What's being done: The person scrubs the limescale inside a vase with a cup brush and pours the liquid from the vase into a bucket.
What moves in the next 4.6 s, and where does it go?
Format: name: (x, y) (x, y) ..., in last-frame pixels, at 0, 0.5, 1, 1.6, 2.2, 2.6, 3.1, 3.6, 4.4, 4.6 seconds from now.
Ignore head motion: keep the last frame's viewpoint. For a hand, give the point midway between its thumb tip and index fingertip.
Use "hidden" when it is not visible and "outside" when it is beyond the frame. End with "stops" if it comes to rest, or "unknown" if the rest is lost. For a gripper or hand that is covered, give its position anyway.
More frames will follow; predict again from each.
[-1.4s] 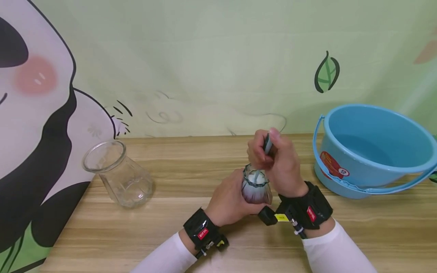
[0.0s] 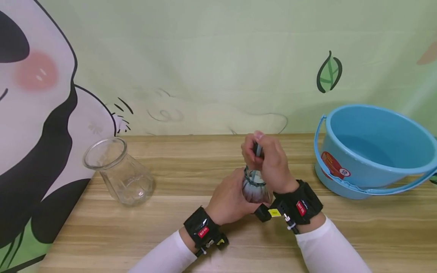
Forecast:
sponge cup brush with blue handle: (256, 164) (259, 163) (271, 159) (260, 162) (254, 165) (255, 164) (261, 162) (265, 159) (253, 164) (253, 164)
right hand: (250, 147) (254, 145) (273, 139) (258, 144) (248, 149) (249, 148) (258, 142) (263, 139) (245, 147) (245, 148)

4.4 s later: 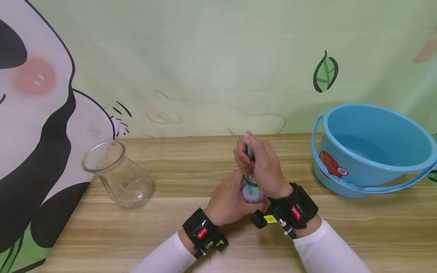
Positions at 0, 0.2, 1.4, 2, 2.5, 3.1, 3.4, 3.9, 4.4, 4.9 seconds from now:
sponge cup brush with blue handle: (250, 165) (250, 164) (260, 160) (252, 166) (251, 167) (256, 166) (255, 168) (253, 168) (254, 167) (260, 163)
right hand: (242, 148) (242, 148) (258, 141) (242, 148) (240, 149) (249, 148) (247, 151) (242, 151) (242, 149) (257, 147)

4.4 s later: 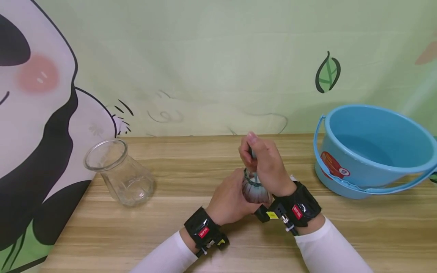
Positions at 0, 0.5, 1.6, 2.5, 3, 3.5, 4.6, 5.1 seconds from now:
sponge cup brush with blue handle: (256, 167) (263, 163) (255, 166) (265, 160) (255, 165) (253, 166) (254, 164) (264, 159)
right hand: (245, 149) (260, 146) (248, 150) (265, 142) (249, 149) (247, 149) (248, 148) (262, 135)

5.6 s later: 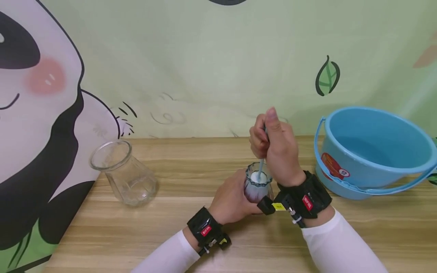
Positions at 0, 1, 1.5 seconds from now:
right hand: (261, 128) (263, 115) unknown

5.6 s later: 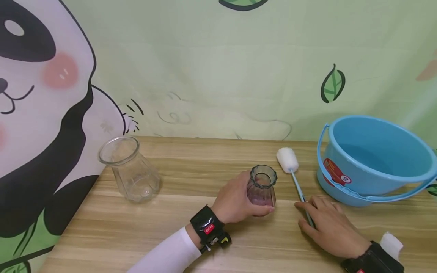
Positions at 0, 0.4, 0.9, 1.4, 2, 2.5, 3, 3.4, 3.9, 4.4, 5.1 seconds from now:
purple and blue glass vase: (262, 187) (262, 187) (261, 187) (261, 187) (260, 187) (260, 188) (260, 190) (271, 179) (309, 148) (327, 138) (334, 135)
left hand: (260, 188) (261, 188) (262, 188) (261, 190) (260, 189) (262, 191) (258, 193) (264, 181) (286, 151) (301, 136) (314, 129)
right hand: (288, 207) (287, 208) (271, 185) (248, 183) (248, 182) (248, 184) (248, 187) (261, 170) (306, 137) (324, 130) (330, 130)

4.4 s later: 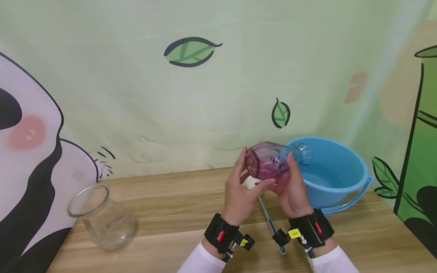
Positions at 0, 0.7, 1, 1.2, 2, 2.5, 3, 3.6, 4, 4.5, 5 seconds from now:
purple and blue glass vase: (276, 159) (280, 157) (279, 155) (280, 156) (278, 155) (277, 156) (264, 165) (228, 185) (208, 185) (180, 182) (158, 180)
left hand: (253, 161) (260, 154) (260, 154) (260, 155) (259, 155) (259, 156) (242, 164) (220, 185) (207, 188) (183, 184) (162, 177)
right hand: (274, 152) (278, 152) (279, 152) (279, 152) (279, 151) (277, 152) (260, 159) (225, 175) (205, 176) (177, 178) (169, 181)

